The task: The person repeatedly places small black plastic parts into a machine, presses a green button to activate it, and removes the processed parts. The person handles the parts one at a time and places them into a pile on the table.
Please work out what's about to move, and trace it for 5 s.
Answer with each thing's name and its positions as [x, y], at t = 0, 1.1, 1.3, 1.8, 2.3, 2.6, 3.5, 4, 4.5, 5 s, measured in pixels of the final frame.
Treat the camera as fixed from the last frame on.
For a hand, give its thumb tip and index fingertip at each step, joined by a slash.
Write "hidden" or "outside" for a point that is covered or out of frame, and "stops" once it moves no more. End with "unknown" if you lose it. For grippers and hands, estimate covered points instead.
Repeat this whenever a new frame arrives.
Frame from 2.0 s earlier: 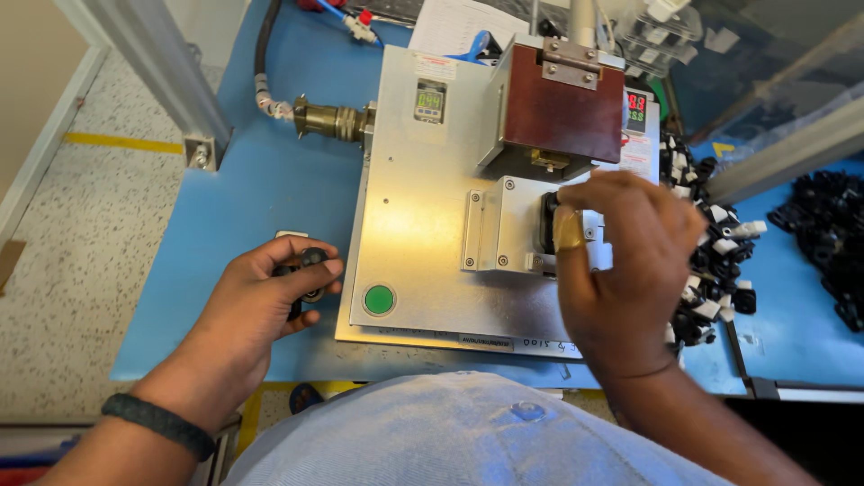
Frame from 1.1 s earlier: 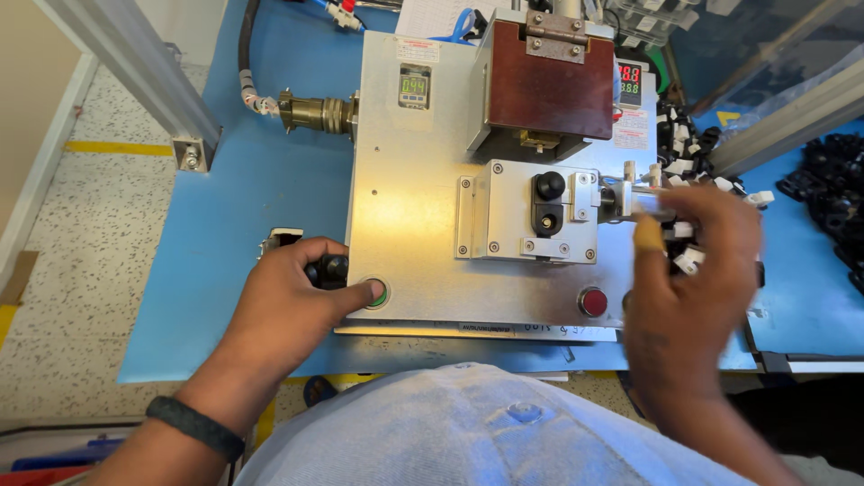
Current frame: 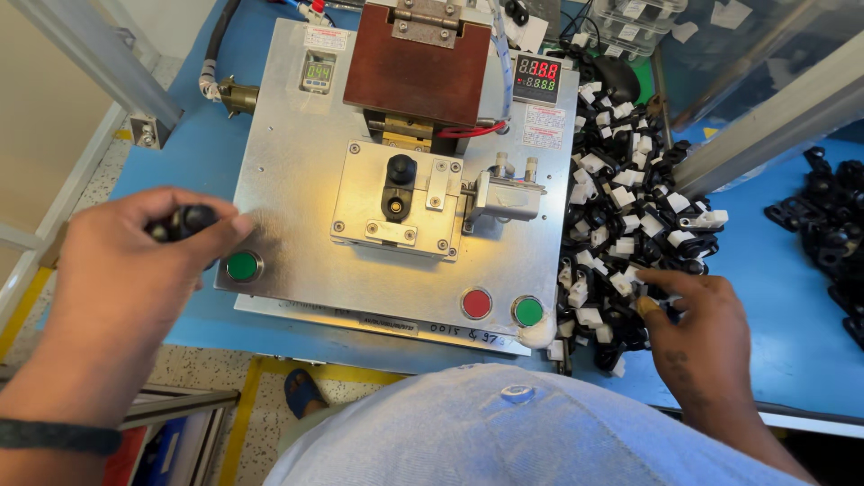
bunch of black plastic parts: [185, 224] [148, 219] [189, 232] [209, 236] [205, 237] [180, 251] [198, 235] [207, 241] stops
black plastic part with white connector: [635, 286] [426, 185] [423, 188] [416, 183] [416, 183] [416, 183] [403, 175] [405, 183] stops
left hand: [247, 227]/[234, 224] [188, 215]/[194, 206] [232, 239]/[228, 231] [260, 265]/[249, 243] [257, 261]/[250, 243] [218, 243]/[219, 235] [245, 242]/[244, 251] [255, 261]/[236, 258] [262, 263]/[241, 262] [262, 268]/[243, 267]
right hand: [637, 298]/[639, 274] [420, 179]/[410, 139] [421, 179]/[403, 146] [541, 311]/[569, 289] [542, 310]/[553, 300] [447, 208]/[457, 159] [393, 164]/[379, 159] [442, 179]/[434, 160] [545, 310]/[549, 300] [533, 308]/[544, 298]

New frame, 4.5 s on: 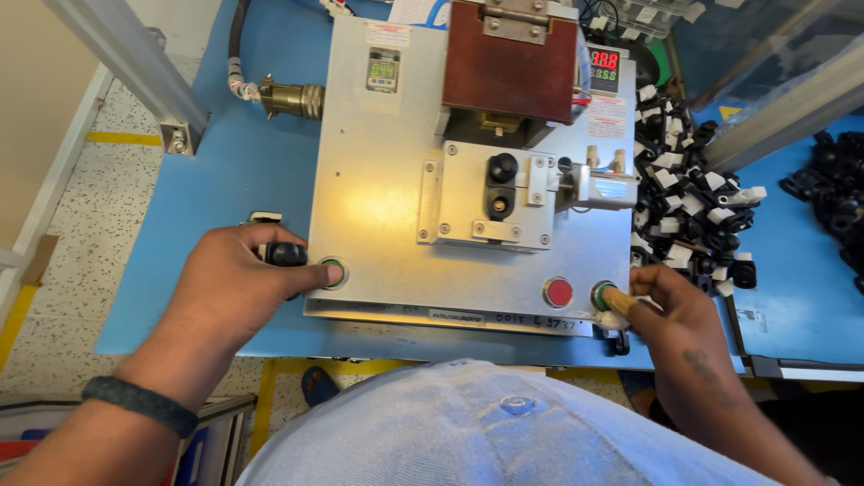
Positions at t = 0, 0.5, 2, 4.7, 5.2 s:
bunch of black plastic parts: [283, 255] [281, 261] [205, 183] hidden hidden
black plastic part with white connector: [501, 186] [501, 186] [265, 204] hidden hidden
left hand: [338, 274]/[312, 274] [337, 279]/[313, 279] [267, 193]/[254, 179] outside [337, 287]/[332, 274]
right hand: [612, 299]/[608, 289] [599, 298]/[602, 287] [491, 217]/[489, 177] [505, 188]/[489, 197] [621, 295]/[653, 279]

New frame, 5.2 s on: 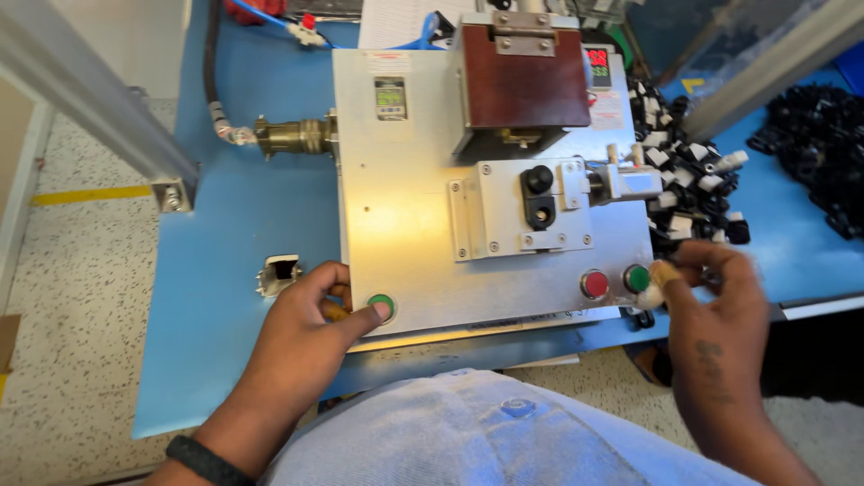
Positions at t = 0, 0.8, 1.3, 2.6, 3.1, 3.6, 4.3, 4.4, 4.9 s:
black plastic part with white connector: [539, 197] [539, 197] [532, 200] [310, 312] [339, 316] [338, 321] [339, 302] [345, 300] [346, 300]
black plastic part with white connector: hidden [734, 163] [705, 164] [579, 197] hidden hidden [596, 224] [573, 200] [546, 195]
left hand: [389, 306]/[376, 295] [385, 296]/[363, 290] [543, 198]/[528, 158] [306, 289]/[308, 285] [382, 314]/[370, 315] [391, 327]/[367, 319] [396, 306]/[378, 297] [402, 299]/[383, 295] [399, 297]/[378, 298]
right hand: [653, 263]/[677, 243] [622, 278]/[617, 268] [718, 167]/[714, 147] [574, 189]/[583, 170] [616, 325]/[603, 293] [598, 325]/[586, 280] [606, 218]/[606, 208] [581, 185]/[578, 171] [521, 183]/[542, 170]

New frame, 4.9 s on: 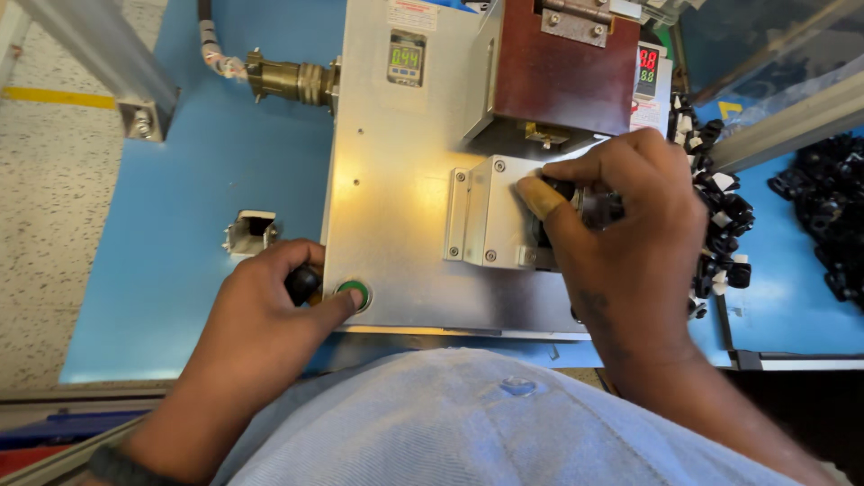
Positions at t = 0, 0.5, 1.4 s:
black plastic part with white connector: [302, 283] [298, 292] [295, 303]
black plastic part with white connector: [553, 203] [546, 212] [510, 195]
right hand: [527, 188]/[556, 177] [535, 185]/[554, 171] [626, 311]/[629, 285]

